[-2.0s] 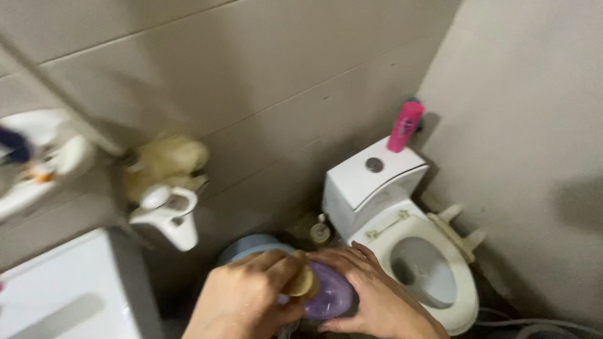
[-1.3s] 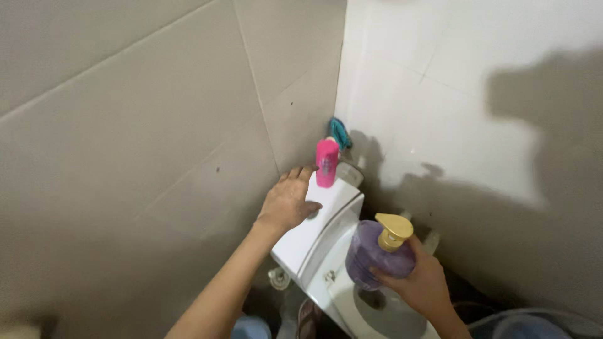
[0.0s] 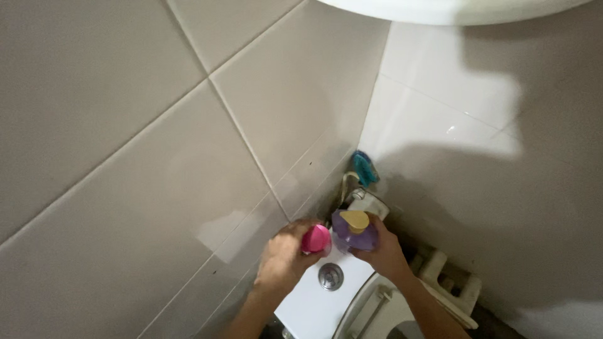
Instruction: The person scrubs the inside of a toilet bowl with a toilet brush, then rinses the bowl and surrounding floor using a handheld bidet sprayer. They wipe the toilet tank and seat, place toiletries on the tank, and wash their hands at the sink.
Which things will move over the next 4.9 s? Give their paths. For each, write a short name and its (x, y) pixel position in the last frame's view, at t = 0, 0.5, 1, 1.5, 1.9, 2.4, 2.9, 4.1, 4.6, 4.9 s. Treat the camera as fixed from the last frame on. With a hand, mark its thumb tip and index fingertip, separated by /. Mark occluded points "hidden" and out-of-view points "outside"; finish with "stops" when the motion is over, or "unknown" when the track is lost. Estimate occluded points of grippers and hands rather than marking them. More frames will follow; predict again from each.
purple pump bottle with gold top: (355, 231) (292, 176) stops
pink shampoo bottle: (317, 240) (328, 262) (320, 229) (305, 203) stops
left hand: (326, 253)/(315, 223) (334, 276)/(330, 245) (327, 242)/(323, 214) (289, 241)/(272, 203) outside/(84, 305) outside outside unknown
right hand: (350, 251)/(364, 212) (349, 277)/(363, 240) (356, 282)/(363, 263) (351, 272)/(359, 246) (261, 319)/(264, 270) outside outside outside outside outside

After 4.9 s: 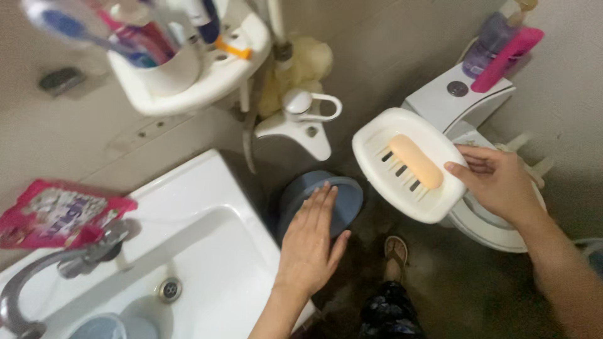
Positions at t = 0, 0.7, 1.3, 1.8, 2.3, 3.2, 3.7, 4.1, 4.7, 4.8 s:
white soap dish with orange soap bar: (410, 165) (466, 119) (448, 117) (448, 103) (467, 91) hidden hidden hidden hidden hidden
chrome faucet knob: (121, 232) (121, 232) (121, 232) (121, 232) (121, 232) (121, 232) (100, 214) (87, 216) stops
left hand: (346, 232)/(330, 188) (410, 138)/(388, 109) (398, 159)/(375, 132) (400, 156)/(378, 130) (348, 219)/(339, 189) outside (64, 296)/(68, 282) (92, 274)/(105, 265) (95, 256)/(115, 255) (97, 254)/(116, 256)
right hand: (448, 169)/(453, 151) (486, 123)/(486, 115) (465, 122)/(465, 112) (465, 122)/(475, 104) (409, 146)/(406, 124) (137, 251)/(140, 241) (88, 216)/(98, 204) (62, 277)/(66, 264) (69, 277)/(81, 291) (47, 284)/(63, 298)

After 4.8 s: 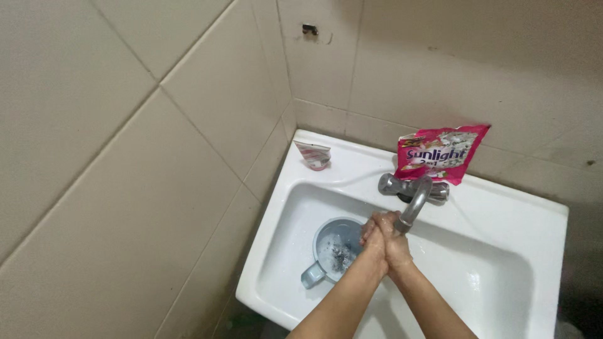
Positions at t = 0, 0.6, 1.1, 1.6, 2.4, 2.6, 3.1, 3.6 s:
left hand: (393, 212)/(393, 221) (394, 235)/(392, 230) (366, 237)/(366, 221) (312, 235)/(319, 232) (319, 230)/(309, 251) (345, 205)/(331, 224) (357, 180)/(341, 176) (364, 214)/(365, 162)
right hand: (376, 213)/(373, 230) (408, 216)/(392, 223) (433, 205)/(435, 188) (438, 181)/(442, 183) (398, 274)/(412, 295) (407, 278)/(428, 290) (447, 201)/(437, 202) (447, 251)/(446, 178)

